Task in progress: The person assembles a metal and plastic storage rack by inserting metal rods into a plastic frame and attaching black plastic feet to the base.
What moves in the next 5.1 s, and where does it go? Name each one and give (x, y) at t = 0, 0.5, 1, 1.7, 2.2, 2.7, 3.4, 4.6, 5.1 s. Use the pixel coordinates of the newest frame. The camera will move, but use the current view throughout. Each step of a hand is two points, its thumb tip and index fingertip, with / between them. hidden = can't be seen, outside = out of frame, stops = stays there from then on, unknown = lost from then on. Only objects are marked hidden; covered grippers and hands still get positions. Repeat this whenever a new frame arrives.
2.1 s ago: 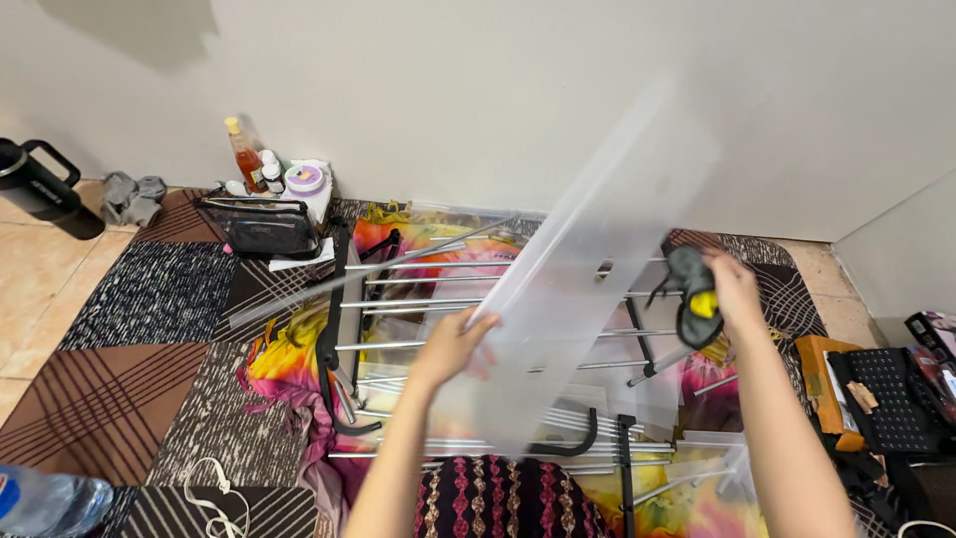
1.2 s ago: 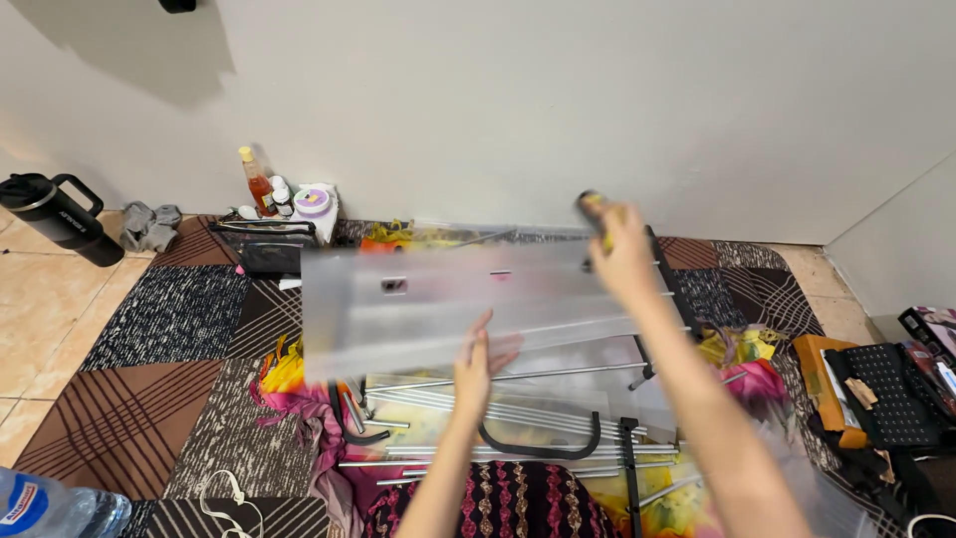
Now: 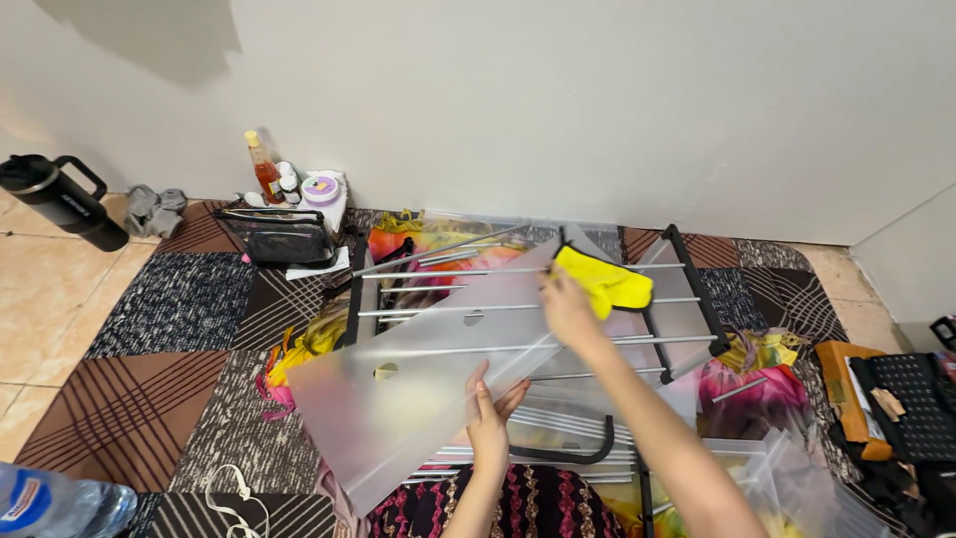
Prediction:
translucent plastic panel with three holes: (471, 351) (453, 350) (411, 332) (457, 259) (444, 235) (395, 255) (305, 316) (418, 308) (478, 312)
yellow and grey cloth: (605, 282) (730, 253) (674, 430) (666, 437) stops
long metal rod: (441, 248) (441, 248) hidden hidden hidden hidden (420, 251) (755, 105) (746, 321)
left hand: (475, 384)/(486, 363) (453, 383)/(467, 362) (415, 364)/(425, 340) (456, 291)/(466, 273) (430, 274)/(442, 259) (391, 299)/(400, 279) (325, 348)/(333, 323) (390, 346)/(412, 328) (439, 321)/(457, 313)
right hand: (544, 294)/(535, 275) (742, 262)/(772, 248) (676, 405)/(698, 388) (551, 293)/(546, 293) (555, 268)/(549, 268) (543, 325)/(531, 320) (451, 255)/(439, 240) (738, 116)/(736, 114) (653, 343)/(663, 310)

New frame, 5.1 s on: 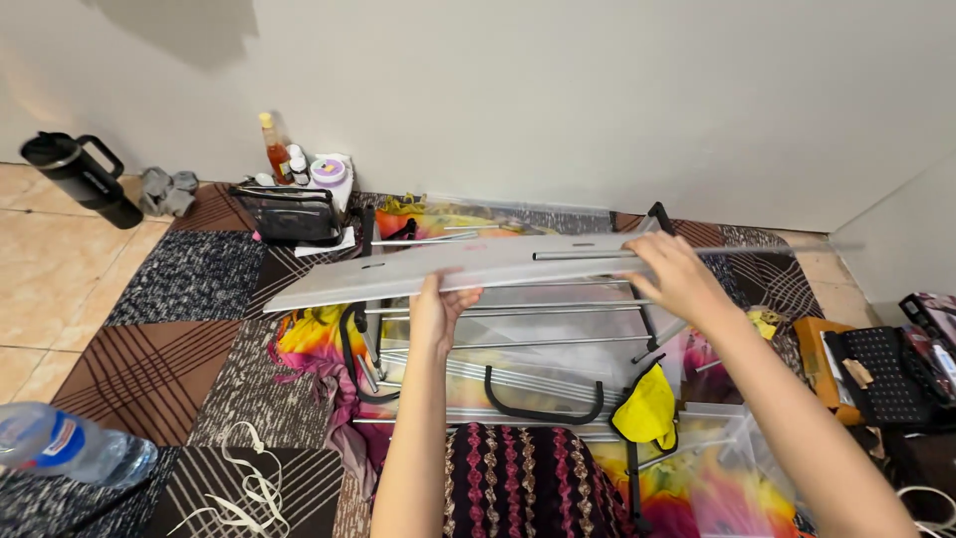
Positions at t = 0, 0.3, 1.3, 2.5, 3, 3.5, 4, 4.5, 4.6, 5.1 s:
translucent plastic panel with three holes: (471, 263) (420, 217) (443, 225) (442, 232) (461, 232) (470, 232) (442, 222) (432, 234) stops
long metal rod: (695, 251) (675, 226) (781, 249) (761, 235) (761, 241) (741, 249) (682, 258) (666, 271) (668, 274) (697, 259)
left hand: (435, 270)/(452, 265) (491, 253)/(492, 239) (434, 257)/(439, 235) (434, 262)/(443, 241) (476, 259)/(483, 237) (492, 262)/(502, 240) (443, 255)/(456, 234) (434, 264)/(455, 253) (435, 264)/(457, 260) (413, 264)/(418, 241)
right hand: (620, 280)/(629, 250) (621, 237)/(637, 229) (675, 250)/(672, 239) (648, 255)/(643, 241) (632, 259)/(646, 252) (622, 267)/(627, 246) (684, 263)/(690, 254) (661, 272)/(674, 264) (661, 277)/(671, 271) (698, 266)/(710, 256)

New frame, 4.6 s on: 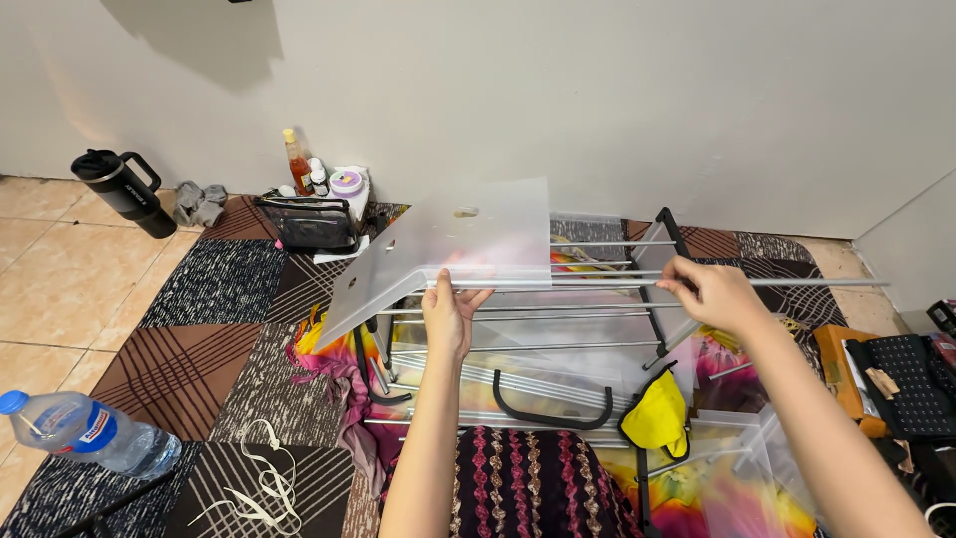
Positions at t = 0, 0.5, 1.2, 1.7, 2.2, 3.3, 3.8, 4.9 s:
translucent plastic panel with three holes: (441, 242) (442, 235) (389, 230) (348, 225) (460, 217) (486, 215) (480, 216) (508, 220)
long metal rod: (668, 282) (695, 267) (657, 289) (619, 267) (717, 253) (642, 268) (594, 273) (519, 277)
left hand: (443, 268)/(464, 265) (422, 266)/(428, 245) (429, 260)/(440, 238) (384, 251)/(396, 227) (463, 242)/(473, 220) (458, 242)/(469, 215) (449, 246)/(460, 220) (479, 251)/(492, 225)
right hand: (660, 285)/(671, 280) (696, 274)/(707, 265) (680, 293)/(678, 287) (709, 275)/(713, 261) (764, 233)/(736, 233) (770, 254)/(728, 250) (810, 264)/(789, 263) (735, 266)/(732, 271)

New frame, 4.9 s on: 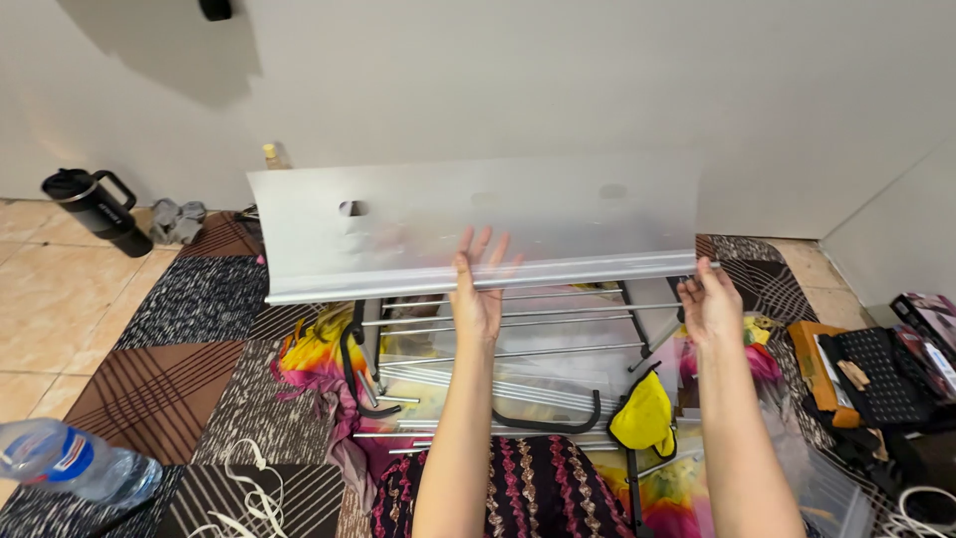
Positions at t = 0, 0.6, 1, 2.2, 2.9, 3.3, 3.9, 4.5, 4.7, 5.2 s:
translucent plastic panel with three holes: (484, 224) (488, 224) (496, 225) (491, 230) (534, 244) (506, 198) (481, 185) (507, 208) (507, 212) (509, 222)
long metal rod: (500, 281) (492, 282) (494, 284) (483, 291) (512, 284) (504, 232) (477, 209) (502, 198) stops
metal rack frame with black sides: (511, 309) (511, 309) (511, 309) (511, 309) (511, 309) (511, 309) (511, 309) (537, 285) stops
left hand: (456, 255)/(469, 230) (457, 254)/(473, 228) (463, 254)/(480, 228) (464, 260)/(478, 234) (510, 262)/(522, 244) (407, 242)/(419, 227) (409, 208)/(428, 215) (367, 239)/(353, 228) stops
right hand: (705, 259)/(703, 265) (713, 266)/(710, 268) (728, 265)/(721, 269) (720, 270)/(708, 276) (562, 313)/(553, 276) (536, 233)/(512, 210) (451, 221)/(425, 198) (456, 215)/(426, 201) (453, 214)/(426, 201) (438, 220)/(434, 212)

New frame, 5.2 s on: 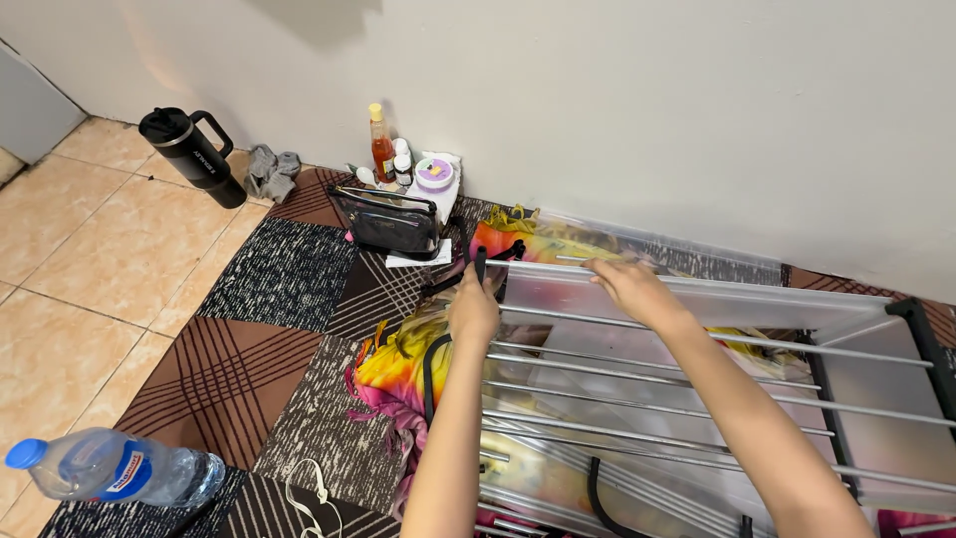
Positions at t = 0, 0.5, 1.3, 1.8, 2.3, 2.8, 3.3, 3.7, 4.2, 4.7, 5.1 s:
translucent plastic panel with three holes: (705, 311) (709, 287) (707, 325) (708, 320) (696, 316) (700, 323) (709, 325) (709, 325) (670, 322) (648, 331) (662, 341)
long metal rod: (698, 281) (698, 259) (695, 284) (696, 282) (686, 283) (686, 283) (697, 300) (699, 301) (664, 299) (646, 308) (659, 321)
metal rack frame with black sides: (695, 381) (688, 382) (691, 392) (697, 388) (695, 388) (698, 387) (703, 395) (703, 403) (651, 389) (620, 381) (627, 374)
left hand: (487, 280)/(469, 263) (485, 282)/(470, 268) (484, 287)/(468, 269) (486, 283)/(469, 270) (486, 284)/(469, 270) (487, 296)/(467, 268) (483, 291)/(468, 271) (482, 287)/(467, 271) (472, 287)/(457, 275) (459, 288)/(444, 258) (521, 306)/(506, 268)
right hand: (593, 279)/(588, 264) (605, 270)/(596, 263) (583, 279)/(578, 268) (553, 279)/(561, 264) (523, 270)/(528, 262) (522, 267)/(526, 270) (520, 259)/(521, 254) (574, 278)/(566, 268) (602, 291)/(602, 274) (684, 350)/(687, 323) (703, 369)/(706, 342)

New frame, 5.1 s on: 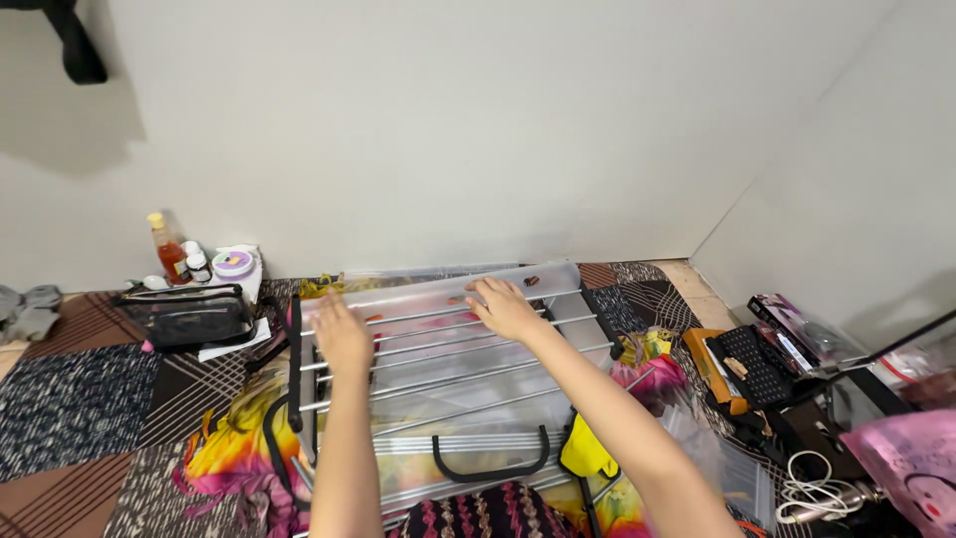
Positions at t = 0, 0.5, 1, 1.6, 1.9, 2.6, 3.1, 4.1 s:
translucent plastic panel with three holes: (445, 296) (449, 307) (457, 296) (461, 286) (456, 270) (434, 249) (455, 277) (458, 299)
long metal rod: (439, 284) (443, 292) (447, 279) (451, 272) (445, 253) (439, 271) (448, 271) (449, 279)
metal rack frame with black sides: (453, 347) (459, 358) (468, 345) (472, 335) (470, 331) (472, 335) (473, 330) (476, 340)
left hand: (351, 317)/(329, 291) (372, 321)/(350, 302) (332, 337)/(310, 322) (320, 331)/(297, 321) (320, 333)/(297, 322) (318, 332)/(298, 322) (315, 316)/(309, 324) (315, 318)/(292, 321)
right hand: (471, 302)/(471, 288) (483, 313)/(486, 302) (462, 313)/(455, 303) (381, 311)/(372, 285) (373, 267)/(373, 254) (368, 306)/(362, 285) (366, 296)/(373, 289) (440, 277)/(440, 266)

